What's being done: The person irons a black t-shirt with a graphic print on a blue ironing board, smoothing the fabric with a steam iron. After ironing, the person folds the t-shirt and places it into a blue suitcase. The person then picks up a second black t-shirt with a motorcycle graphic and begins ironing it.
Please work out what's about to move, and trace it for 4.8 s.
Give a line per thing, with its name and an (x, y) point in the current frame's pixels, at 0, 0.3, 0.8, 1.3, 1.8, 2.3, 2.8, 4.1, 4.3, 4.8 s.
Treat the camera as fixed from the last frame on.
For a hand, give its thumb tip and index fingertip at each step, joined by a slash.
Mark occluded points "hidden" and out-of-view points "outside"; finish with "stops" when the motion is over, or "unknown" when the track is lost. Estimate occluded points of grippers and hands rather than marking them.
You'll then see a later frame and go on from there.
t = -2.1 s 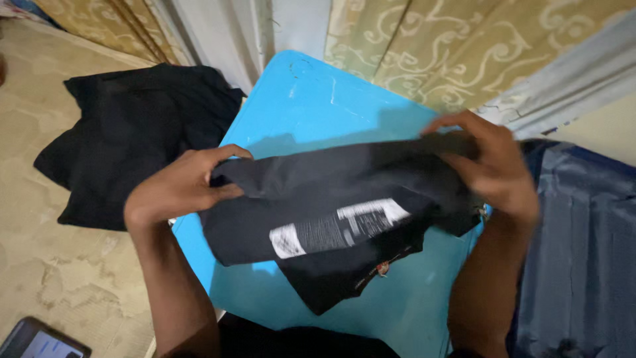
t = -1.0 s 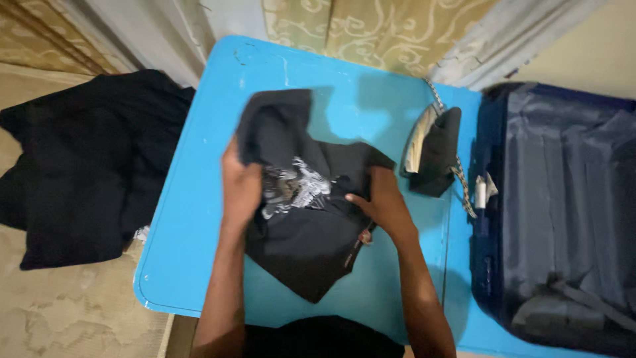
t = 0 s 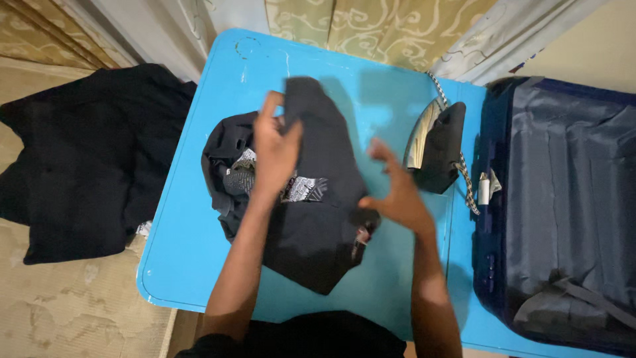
black t-shirt with white newspaper-style print: (298, 189) (274, 181) (282, 186) (310, 174) (304, 148) (285, 137) (265, 151) (321, 74) (325, 108) (311, 212)
left hand: (303, 123)/(302, 100) (236, 106)/(212, 82) (235, 148)/(197, 106) (246, 130)/(253, 123) (213, 139)/(218, 100) (170, 126)/(167, 90) (174, 115)/(181, 90) (153, 47)/(156, 8) (154, 73)/(175, 40) (229, 156)/(245, 136)
right hand: (356, 205)/(377, 140) (316, 216)/(329, 179) (333, 187)/(317, 161) (359, 173)/(369, 139) (409, 103)/(409, 82) (445, 83)/(455, 73) (382, 140)/(365, 121) (491, 70)/(490, 56) (520, 126)/(515, 85) (422, 171)/(413, 145)

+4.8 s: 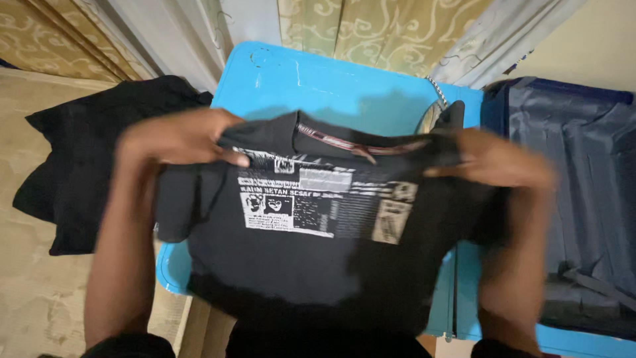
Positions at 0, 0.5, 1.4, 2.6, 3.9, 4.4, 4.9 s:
black t-shirt with white newspaper-style print: (323, 219) (311, 230) (306, 190) (307, 186) (310, 187) (309, 183) (317, 178)
left hand: (244, 165)/(259, 146) (261, 152)/(256, 159) (253, 76)/(238, 54) (330, 117)/(321, 89) (301, 138)/(294, 116) (241, 218)/(218, 208) (234, 234)/(220, 222)
right hand: (432, 176)/(422, 151) (371, 149)/(376, 155) (350, 68)/(359, 66) (426, 98)/(423, 86) (368, 175)/(374, 150) (384, 225)/(399, 218) (401, 234)/(410, 228)

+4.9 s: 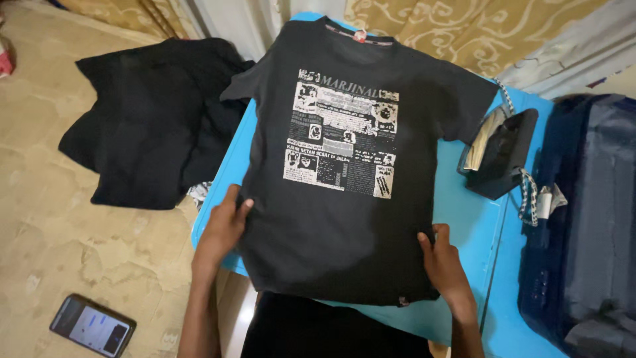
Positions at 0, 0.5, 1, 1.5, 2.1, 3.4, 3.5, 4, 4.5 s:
black t-shirt with white newspaper-style print: (343, 164) (326, 174) (328, 175) (326, 163) stops
black and chrome clothes iron: (499, 152) (499, 152) (499, 152) (499, 152) (499, 152) (499, 152) (499, 152) (493, 150) (490, 216)
left hand: (250, 202)/(239, 188) (226, 222)/(213, 212) (222, 201)/(221, 194) (235, 169)/(223, 147) (286, 91)/(267, 66) (298, 92)/(279, 64) (315, 93)/(299, 67) (369, 127)/(368, 100) (370, 130)/(368, 104)
right hand: (421, 235)/(433, 231) (401, 275)/(415, 254) (420, 254)/(425, 223) (414, 201)/(411, 184) (418, 92)/(434, 75) (435, 93)/(449, 76) (450, 101)/(467, 85) (507, 137)/(536, 115) (498, 210)/(526, 173)

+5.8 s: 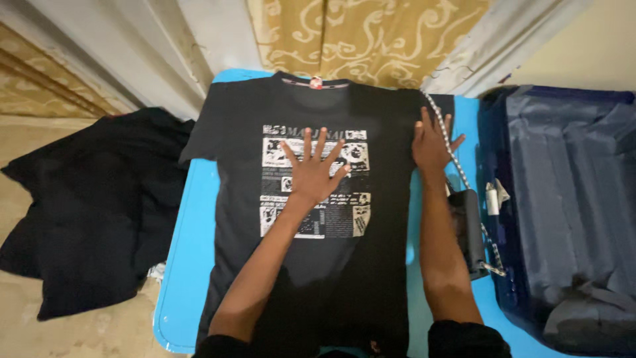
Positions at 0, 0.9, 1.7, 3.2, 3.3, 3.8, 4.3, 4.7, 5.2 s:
black and chrome clothes iron: (465, 231) (465, 231) (465, 231) (465, 231) (465, 231) (465, 231) (445, 224) (447, 223) (369, 202)
left hand: (348, 167)/(341, 141) (263, 187)/(252, 159) (270, 239)/(259, 207) (227, 161)/(207, 138) (228, 162)/(207, 138) (231, 165)/(208, 139) (346, 184)/(338, 157) (302, 177)/(286, 147) (253, 187)/(235, 160)
right hand: (418, 125)/(426, 108) (356, 199)/(364, 171) (324, 326)/(319, 280) (197, 118)/(186, 101) (194, 108)/(189, 99) (243, 128)/(234, 115) (431, 203)/(454, 174) (450, 227)/(470, 195) (366, 199)/(371, 175)

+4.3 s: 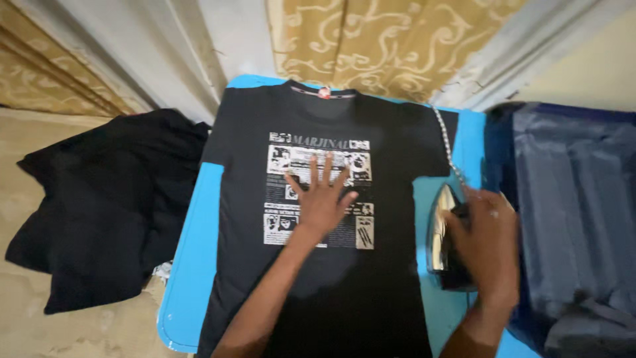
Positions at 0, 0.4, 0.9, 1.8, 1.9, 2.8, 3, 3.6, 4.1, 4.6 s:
black and chrome clothes iron: (450, 239) (451, 237) (375, 213) (325, 181) (319, 186) (303, 274) (303, 279) (303, 290) (290, 289) (310, 225)
left hand: (355, 195)/(347, 168) (312, 188)/(297, 158) (264, 195)/(248, 169) (252, 191)/(242, 167) (249, 192)/(240, 168) (238, 201)/(231, 176) stops
right hand: (440, 216)/(463, 189) (458, 241)/(477, 210) (376, 210)/(381, 187) (315, 181)/(316, 166) (306, 189)/(306, 174) (284, 293)/(272, 271) (275, 297)/(266, 273) (279, 306)/(276, 283) (274, 310)/(264, 288) (284, 240)/(285, 224)

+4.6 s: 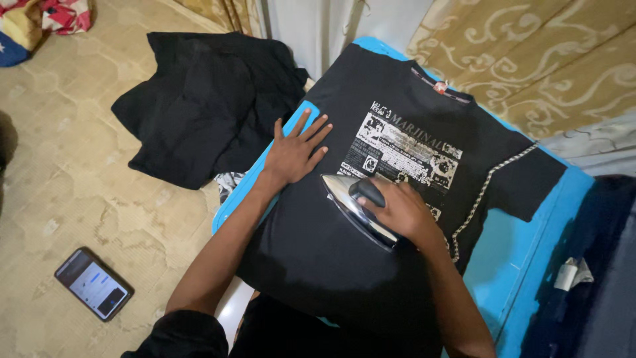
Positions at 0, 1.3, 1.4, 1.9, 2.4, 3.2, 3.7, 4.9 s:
black and chrome clothes iron: (362, 207) (374, 299) (387, 273) (361, 224) (349, 252) (374, 141) (387, 89) (360, 78)
left hand: (324, 151)/(329, 126) (325, 149)/(331, 125) (325, 150)/(331, 126) (324, 151)/(329, 126) (324, 148)/(329, 123) (324, 146)/(323, 116) (324, 146)/(323, 116) (329, 117)/(319, 87)
right hand: (356, 202)/(361, 189) (379, 314)/(365, 280) (392, 281)/(379, 255) (358, 228)/(354, 210) (353, 258)/(343, 237) (372, 136)/(378, 122) (383, 72)/(400, 61) (359, 64)/(372, 47)

